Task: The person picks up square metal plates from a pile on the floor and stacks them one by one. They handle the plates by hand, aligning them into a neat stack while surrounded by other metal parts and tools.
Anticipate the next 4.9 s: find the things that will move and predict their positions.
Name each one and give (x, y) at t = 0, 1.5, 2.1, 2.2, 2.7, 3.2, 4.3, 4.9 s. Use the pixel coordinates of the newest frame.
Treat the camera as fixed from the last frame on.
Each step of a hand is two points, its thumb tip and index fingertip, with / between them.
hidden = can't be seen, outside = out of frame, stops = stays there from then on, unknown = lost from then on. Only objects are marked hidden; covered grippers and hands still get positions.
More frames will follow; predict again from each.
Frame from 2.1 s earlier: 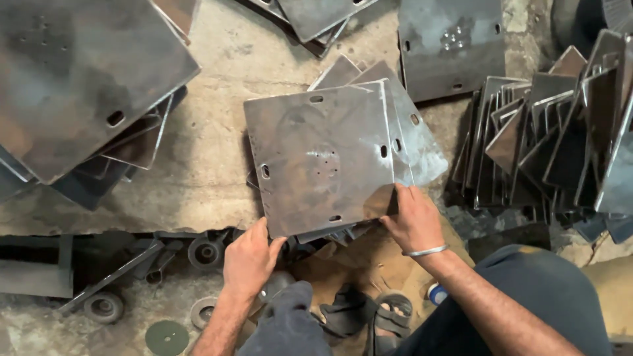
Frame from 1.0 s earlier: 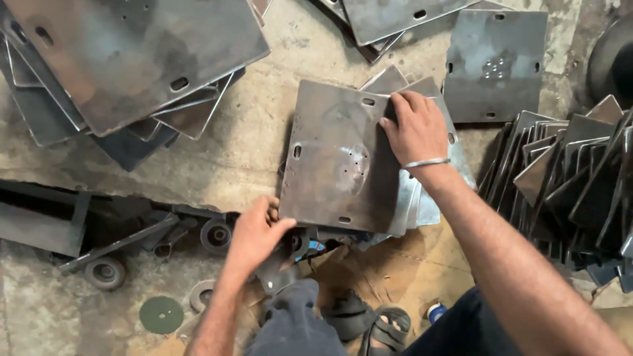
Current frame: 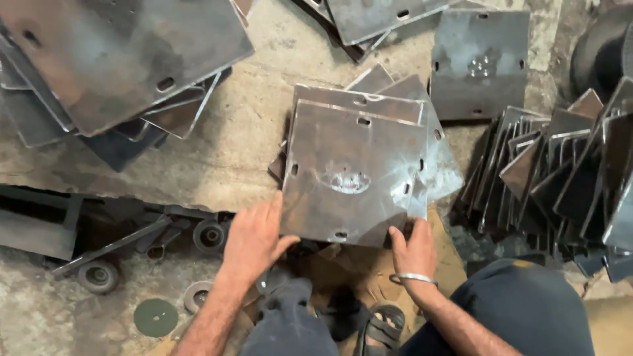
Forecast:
square steel plate with swirl marks: (352, 178) (348, 157) (343, 157) (347, 155) (347, 153) (348, 156) (350, 157) (336, 169)
square gray steel plate with slots: (361, 103) (361, 155) (355, 155) (356, 153) (357, 149) (357, 152) (359, 155) (346, 134)
left hand: (296, 240)/(277, 191) (290, 223)/(274, 216) (288, 222)/(272, 214) (288, 221)/(272, 214) (291, 160)/(283, 152) (285, 158)/(282, 148) (286, 155)/(280, 151) (309, 213)/(292, 210)
right hand: (393, 228)/(408, 222) (393, 225)/(409, 205) (389, 226)/(405, 208) (389, 226)/(406, 209) (403, 169)/(412, 156) (405, 168)/(412, 160) (407, 164)/(418, 158) (386, 148)/(399, 136)

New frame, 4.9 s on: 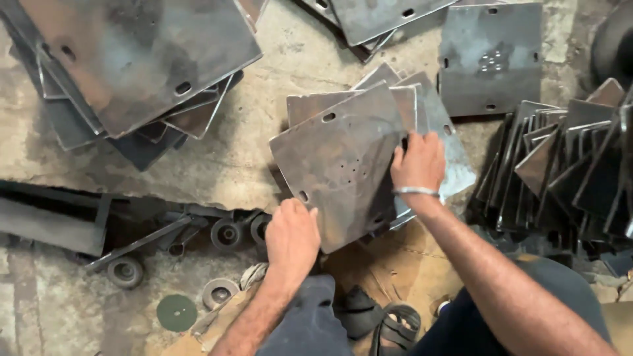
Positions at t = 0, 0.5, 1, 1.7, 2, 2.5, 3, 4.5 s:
square steel plate with swirl marks: (346, 168) (350, 158) (348, 182) (349, 163) (346, 160) (347, 160) (346, 155) outside
square gray steel plate with slots: (356, 133) (356, 133) (356, 133) (356, 157) (354, 153) (356, 154) (355, 149) outside
left hand: (318, 211)/(301, 207) (291, 164)/(271, 150) (309, 229)/(294, 232) (330, 249)/(304, 223) (327, 243)/(304, 223) (317, 222)/(297, 216) (298, 189)/(288, 191) (154, 163)/(150, 154)
right hand: (397, 148)/(411, 136) (407, 190)/(423, 179) (406, 155)/(420, 154) (417, 209)/(429, 163) (417, 204)/(424, 163) (412, 172)/(420, 151) (409, 148)/(417, 141) (348, 23)/(353, 32)

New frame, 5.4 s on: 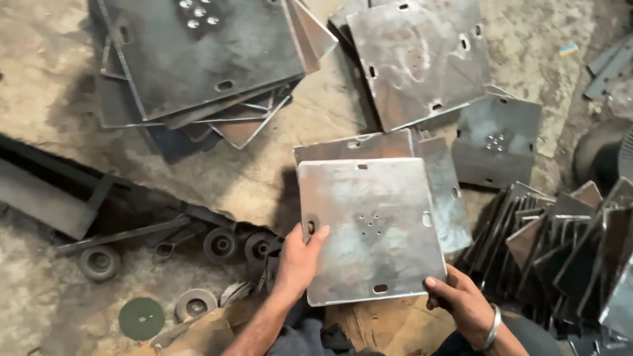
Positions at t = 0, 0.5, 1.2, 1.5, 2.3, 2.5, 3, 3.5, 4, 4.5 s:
square steel plate with swirl marks: (416, 57) (416, 57) (416, 57) (416, 57) (416, 57) (406, 59) (366, 164) (356, 208) (367, 202) (354, 201)
square blue-gray steel plate with rusty edge: (370, 227) (363, 194) (361, 199) (360, 200) (339, 204) (347, 205) (335, 207) (355, 197) stops
left hand: (323, 226)/(320, 230) (312, 222)/(289, 223) (333, 272)/(308, 258) (332, 274)/(304, 264) (292, 220)/(285, 234) (297, 224)/(288, 241) (278, 221)/(298, 225) (280, 226)/(298, 226) (315, 262)/(294, 235) (298, 264)/(295, 248)
right hand: (427, 278)/(419, 271) (425, 242)/(448, 216) (413, 250)/(428, 225) (413, 253)/(430, 228) (456, 107)/(449, 114) (445, 90)/(430, 93) (428, 206)/(425, 195) (387, 265)/(377, 270) (410, 231)/(427, 213) (396, 234)/(413, 214)

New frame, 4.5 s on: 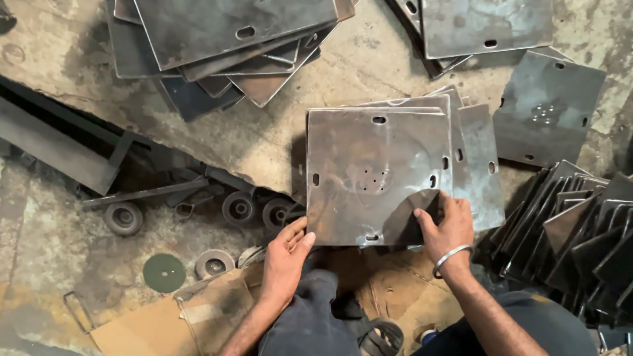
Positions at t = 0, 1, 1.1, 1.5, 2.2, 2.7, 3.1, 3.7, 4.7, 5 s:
square steel plate with swirl marks: (374, 179) (376, 175) (377, 174) (377, 176) (365, 176) (378, 178) (384, 179) (388, 181) (353, 176) (367, 176)
left hand: (311, 237)/(308, 219) (317, 248)/(301, 221) (317, 247)/(302, 221) (318, 249)/(302, 227) (315, 251)/(299, 238) (319, 253)/(303, 235) (322, 236)/(304, 212) (318, 201)/(309, 186) (309, 196)/(302, 184) (342, 259)/(328, 213)
right hand: (418, 213)/(439, 193) (424, 244)/(437, 209) (424, 243)/(436, 211) (423, 243)/(434, 216) (420, 240)/(431, 215) (421, 247)/(433, 219) (428, 235)/(437, 212) (428, 195)/(431, 186) (434, 187)/(443, 176) (400, 145)/(406, 119)

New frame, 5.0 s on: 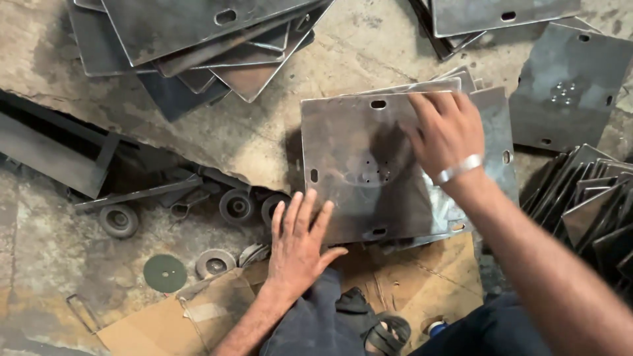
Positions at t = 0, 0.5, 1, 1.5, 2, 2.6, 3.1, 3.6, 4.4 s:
square steel plate with swirl marks: (374, 170) (375, 167) (431, 178) (383, 174) (377, 175) (378, 172) stops
square blue-gray steel plate with rusty edge: (383, 163) (384, 161) (363, 159) (388, 166) (387, 168) (387, 165) (385, 168) (387, 163) (385, 163)
left hand: (343, 249)/(328, 202) (333, 245)/(326, 207) (312, 226)/(290, 200) (335, 236)/(300, 196) (322, 255)/(306, 218) (323, 254)/(308, 229) (322, 254)/(308, 242) (324, 250)/(307, 249) (321, 249)/(305, 248)
right hand: (406, 127)/(414, 98) (388, 101)/(388, 93) (495, 148)/(496, 145) (451, 180)/(463, 177) (431, 245)/(453, 202) (430, 242)/(450, 215) (431, 243)/(447, 223) (431, 238)/(447, 230) (433, 240)/(445, 226)

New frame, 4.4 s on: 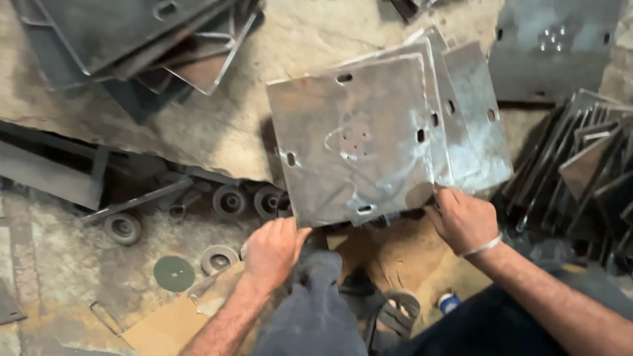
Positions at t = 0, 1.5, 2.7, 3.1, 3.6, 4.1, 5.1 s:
square steel plate with swirl marks: (354, 143) (360, 161) (352, 142) stops
square blue-gray steel plate with rusty edge: (362, 135) (368, 152) (363, 136) stops
left hand: (309, 231)/(291, 231) (317, 240)/(295, 240) (313, 230)/(299, 226) (311, 233)/(297, 226) (310, 235)/(296, 230) (309, 233)/(296, 227) (292, 185)/(278, 165)
right hand: (426, 209)/(437, 192) (433, 207)/(442, 192) (433, 204)/(445, 189) (434, 206)/(451, 199) (431, 209)/(449, 198) (427, 208)/(439, 195) (415, 141)/(431, 124)

